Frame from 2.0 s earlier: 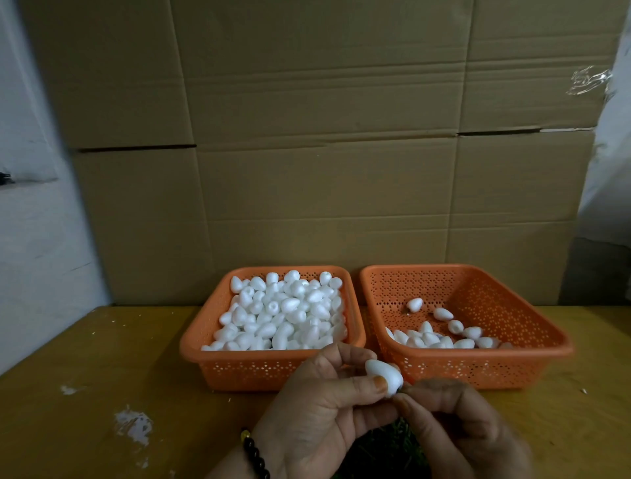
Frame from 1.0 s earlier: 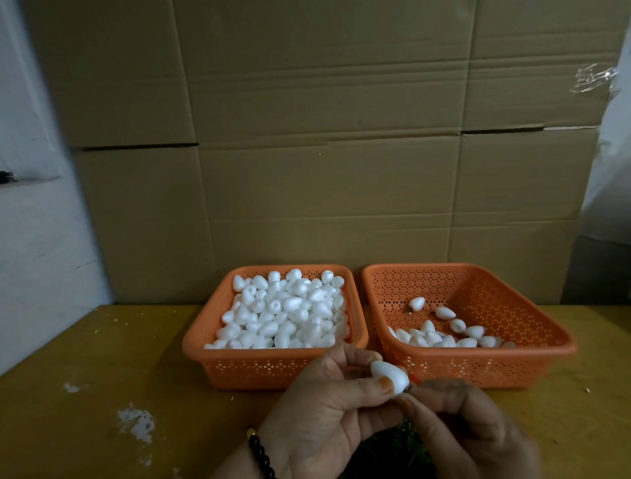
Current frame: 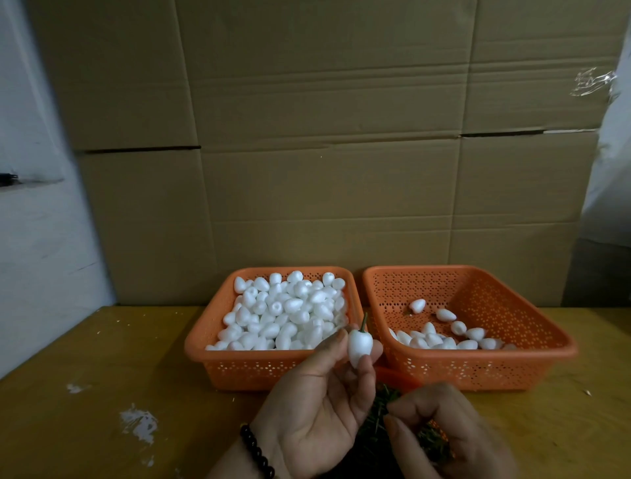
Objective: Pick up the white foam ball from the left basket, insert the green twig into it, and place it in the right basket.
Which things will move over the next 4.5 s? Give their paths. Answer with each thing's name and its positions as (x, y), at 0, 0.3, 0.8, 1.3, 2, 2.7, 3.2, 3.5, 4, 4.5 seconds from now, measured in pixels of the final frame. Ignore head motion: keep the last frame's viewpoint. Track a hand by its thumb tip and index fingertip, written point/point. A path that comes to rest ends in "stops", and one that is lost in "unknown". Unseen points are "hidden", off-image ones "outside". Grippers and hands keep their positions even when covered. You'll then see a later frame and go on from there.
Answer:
white foam ball: (360, 347) (352, 338) (382, 355) (413, 328) (399, 337) stops
green twig: (364, 322) (353, 313) hidden hidden hidden hidden hidden hidden hidden hidden
white foam ball: hidden hidden hidden hidden hidden hidden (328, 329) (341, 344) (346, 340) (346, 346)
left hand: (357, 340)/(380, 341) (350, 335)/(370, 333) (381, 367)/(384, 339) (406, 321)/(417, 310) (306, 316)/(309, 299) (319, 332)/(313, 318) (328, 324)/(330, 305) (340, 342)/(349, 324) (349, 358)/(365, 326) (362, 370)/(346, 338)
right hand: (386, 419)/(389, 422) (359, 477)/(366, 466) (355, 471)/(335, 448) (362, 454)/(340, 428) (336, 474)/(329, 441) unknown

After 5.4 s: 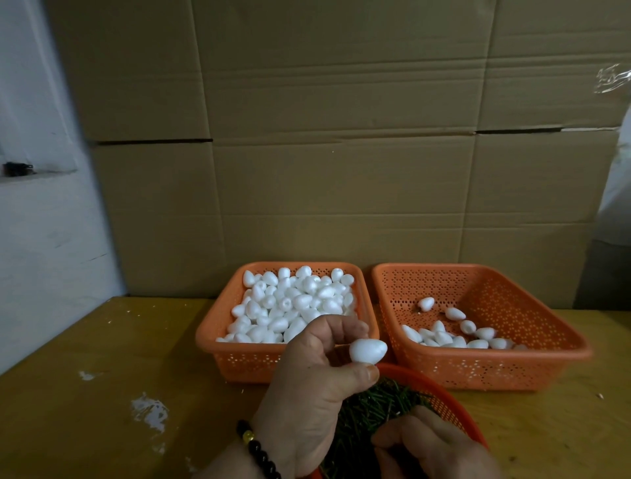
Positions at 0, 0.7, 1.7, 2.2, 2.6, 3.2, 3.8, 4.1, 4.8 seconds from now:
white foam ball: (368, 351) (368, 348) (354, 322) (368, 343) (380, 358) (389, 367) (394, 372) (388, 364) (362, 328)
green twig: hidden hidden hidden hidden (405, 368) (410, 379) (412, 384) (406, 375) (368, 357)
left hand: (382, 383)/(379, 336) (386, 372)/(386, 332) (350, 323)/(379, 326) (366, 340)/(381, 339) (385, 359)/(392, 350) (401, 376)/(404, 363) (407, 385)/(402, 362) (400, 378)/(402, 358) (359, 335)/(374, 301)
right hand: (369, 476)/(373, 468) outside/(369, 469) (377, 451)/(358, 436) (399, 419)/(378, 406) (413, 390)/(407, 367) (411, 407)/(413, 383) (411, 404)/(413, 383) (395, 407)/(415, 367) (367, 461)/(368, 478)

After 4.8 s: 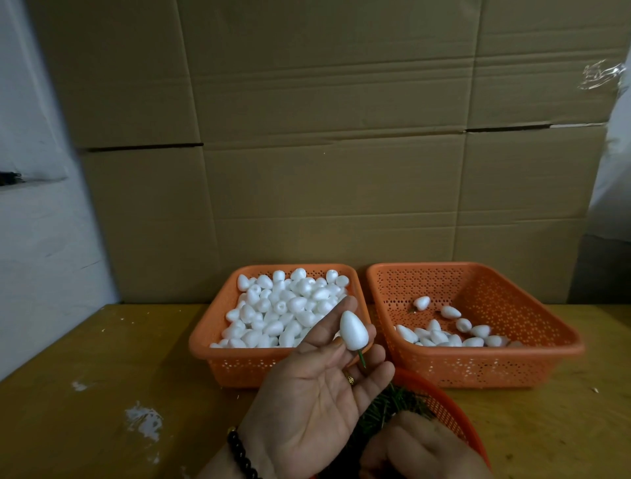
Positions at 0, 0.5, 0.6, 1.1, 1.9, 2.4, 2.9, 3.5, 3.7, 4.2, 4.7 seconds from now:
white foam ball: (354, 331) hidden hidden hidden (415, 337) stops
green twig: (362, 359) hidden hidden hidden (402, 329) stops
white foam ball: hidden hidden hidden hidden hidden (309, 301) (344, 325) (349, 322) (351, 324) (351, 326) (353, 333)

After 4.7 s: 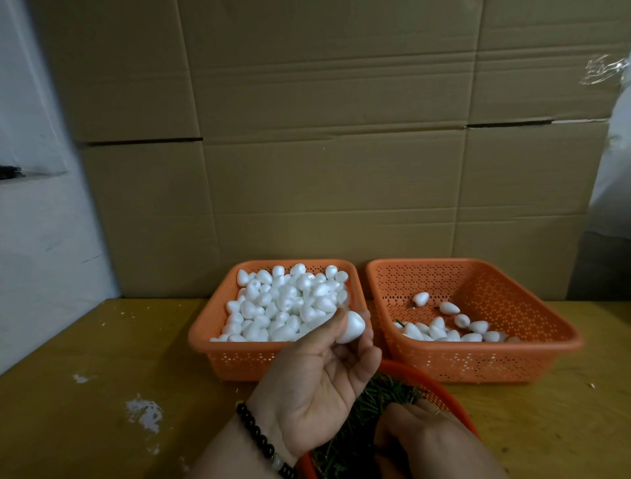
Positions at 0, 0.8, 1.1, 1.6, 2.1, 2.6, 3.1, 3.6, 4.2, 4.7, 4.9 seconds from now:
white foam ball: (351, 327) (365, 335) (364, 328) (362, 333) (381, 350) (382, 351) (388, 354) stops
green twig: hidden hidden hidden hidden (399, 358) (401, 364) (405, 366) stops
left hand: (353, 316)/(377, 317) (377, 353)/(378, 312) (367, 337)/(375, 306) (362, 337)/(381, 326) (387, 360)/(409, 355) (391, 367)/(408, 346) (398, 374)/(406, 343) (405, 376)/(409, 344) stops
right hand: (358, 469)/(368, 443) outside/(368, 463) (372, 469)/(370, 443) (372, 415)/(383, 418) (406, 368)/(415, 374) (405, 387)/(413, 389) (404, 383)/(412, 386) (405, 389)/(413, 391) (403, 388)/(414, 393) (403, 388)/(408, 380) (401, 388)/(410, 387)

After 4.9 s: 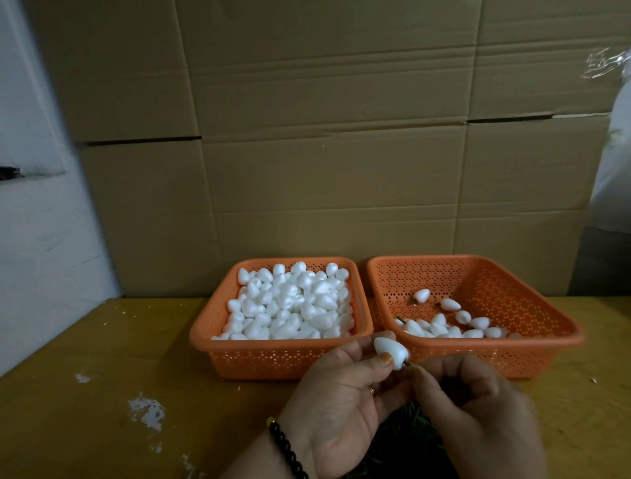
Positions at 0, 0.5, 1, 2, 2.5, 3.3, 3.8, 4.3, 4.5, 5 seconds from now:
white foam ball: (391, 352) (380, 337) (366, 328) hidden hidden hidden hidden hidden hidden hidden
green twig: (408, 364) (394, 357) (368, 328) hidden hidden hidden hidden hidden hidden hidden
white foam ball: hidden hidden hidden hidden hidden hidden (306, 293) (322, 304) (336, 311) (347, 321)
left hand: (403, 374)/(411, 342) (385, 356)/(397, 321) (368, 330)/(396, 328) (399, 279)/(403, 259) (329, 328)/(324, 315) (302, 333)/(310, 324) (301, 293)/(310, 280) (325, 308)/(341, 289) (335, 319)/(355, 294) (350, 334)/(356, 300)
right hand: (402, 385)/(411, 384) (395, 395)/(414, 373) (391, 403)/(410, 378) (357, 443)/(330, 412) unknown

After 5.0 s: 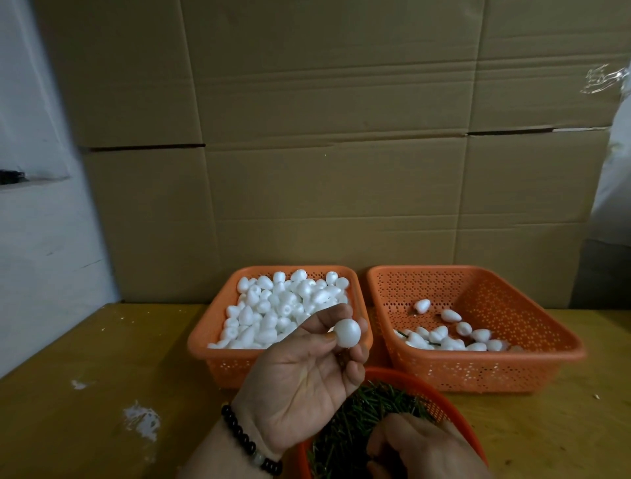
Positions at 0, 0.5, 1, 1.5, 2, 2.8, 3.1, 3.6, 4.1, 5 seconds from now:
white foam ball: (347, 333) (353, 345) (346, 340) (340, 344) (346, 337) (352, 332) (351, 334) (365, 347) (373, 356) (380, 367)
green twig: hidden hidden hidden hidden hidden hidden hidden (391, 392) (410, 360) (404, 373)
left hand: (349, 347)/(356, 312) (347, 368)/(357, 322) (356, 363)/(367, 312) (349, 369)/(364, 332) (358, 366)/(370, 325) (356, 335)/(367, 320) (357, 330)/(369, 333) (367, 345)/(380, 332) (379, 370)/(387, 344) (388, 385)/(394, 355)
right hand: (357, 448)/(357, 421) (357, 449)/(357, 423) (354, 454)/(357, 427) (356, 453)/(356, 426) (357, 453)/(357, 423) (357, 455)/(368, 432) (356, 454)/(374, 456) (383, 416)/(389, 408) (423, 380)/(413, 368) (408, 387)/(408, 383)

